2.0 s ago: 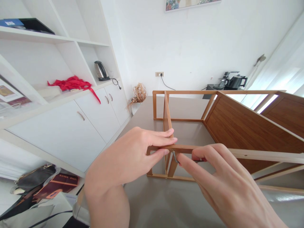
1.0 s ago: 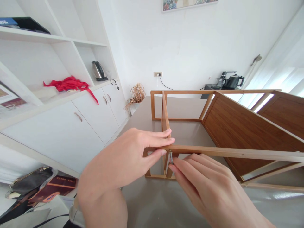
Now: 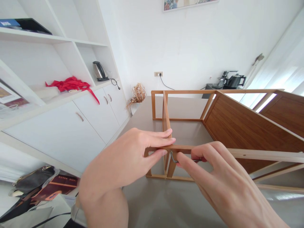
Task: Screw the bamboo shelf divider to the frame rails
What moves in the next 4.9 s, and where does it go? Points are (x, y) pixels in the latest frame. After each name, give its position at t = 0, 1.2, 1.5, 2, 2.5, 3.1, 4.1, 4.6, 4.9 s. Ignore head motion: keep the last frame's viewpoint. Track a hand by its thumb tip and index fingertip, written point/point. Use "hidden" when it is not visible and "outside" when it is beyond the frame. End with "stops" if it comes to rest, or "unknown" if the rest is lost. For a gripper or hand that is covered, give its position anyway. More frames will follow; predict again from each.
metal L-shaped hex key: (176, 161) (172, 159) (169, 165) (176, 162) (176, 161) (172, 159) (177, 164) (173, 161) (171, 158)
right hand: (202, 167)/(180, 162) (178, 169)/(178, 182) (186, 179)/(178, 182) (201, 166)/(185, 168) (199, 165)/(183, 165) (177, 170)/(183, 183) (200, 164)/(186, 165) (186, 168)/(185, 175) (176, 169)/(180, 183)

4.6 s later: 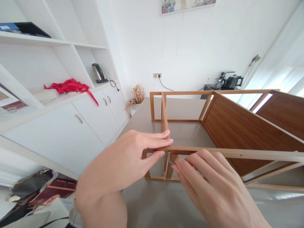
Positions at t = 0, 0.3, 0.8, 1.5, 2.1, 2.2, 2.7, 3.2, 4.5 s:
metal L-shaped hex key: (171, 161) (169, 159) (170, 160) (176, 168) (172, 160) stops
right hand: (184, 168)/(183, 175) (174, 170)/(178, 184) (175, 171)/(178, 185) (198, 173)/(182, 171) (194, 169)/(178, 161) (194, 169)/(178, 162) (189, 175)/(178, 165) (191, 172)/(178, 167) (193, 171)/(178, 165)

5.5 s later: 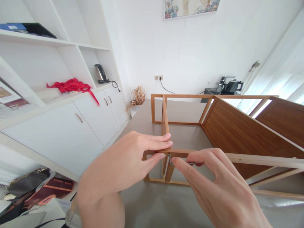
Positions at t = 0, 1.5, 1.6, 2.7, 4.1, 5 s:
metal L-shaped hex key: (172, 163) (168, 164) (162, 170) (173, 164) (168, 161) (175, 169)
right hand: (192, 176)/(177, 163) (174, 174)/(174, 185) (174, 179)/(174, 193) (199, 172)/(182, 172) (175, 172)/(182, 187) (197, 174)/(181, 173)

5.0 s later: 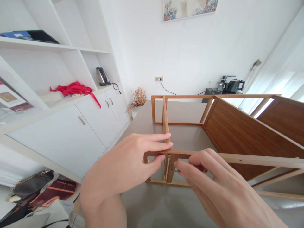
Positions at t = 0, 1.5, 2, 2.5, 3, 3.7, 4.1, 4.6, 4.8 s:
metal L-shaped hex key: (175, 170) (172, 165) stops
right hand: (197, 176)/(181, 174) (192, 172)/(176, 166) (189, 173)/(177, 168) (192, 175)/(176, 167) (194, 177)/(176, 169) (188, 176)/(179, 174) (190, 174)/(178, 167) (188, 174)/(180, 172) (187, 173)/(180, 171)

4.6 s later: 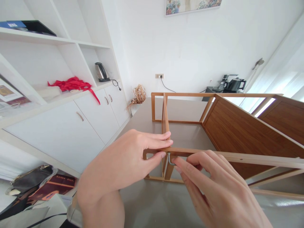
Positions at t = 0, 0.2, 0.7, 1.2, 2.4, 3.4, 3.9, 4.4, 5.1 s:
right hand: (187, 172)/(180, 170) (187, 171)/(179, 169) (173, 169)/(174, 181) (185, 174)/(179, 180) (186, 172)/(180, 173) (190, 173)/(180, 175) (191, 173)/(181, 175) (192, 175)/(182, 177) (174, 170)/(178, 185)

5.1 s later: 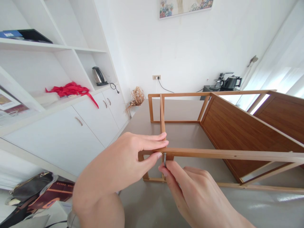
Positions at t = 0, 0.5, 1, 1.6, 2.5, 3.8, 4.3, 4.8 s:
metal L-shaped hex key: (164, 161) (164, 162) (165, 162) (166, 164) (167, 164) (175, 164) (179, 163) (168, 161)
right hand: (170, 170)/(174, 185) (175, 173)/(172, 184) (183, 173)/(173, 174) (188, 174)/(176, 173) (188, 173)/(175, 170) (194, 174)/(176, 164) (192, 176)/(174, 170) (190, 172)/(173, 167)

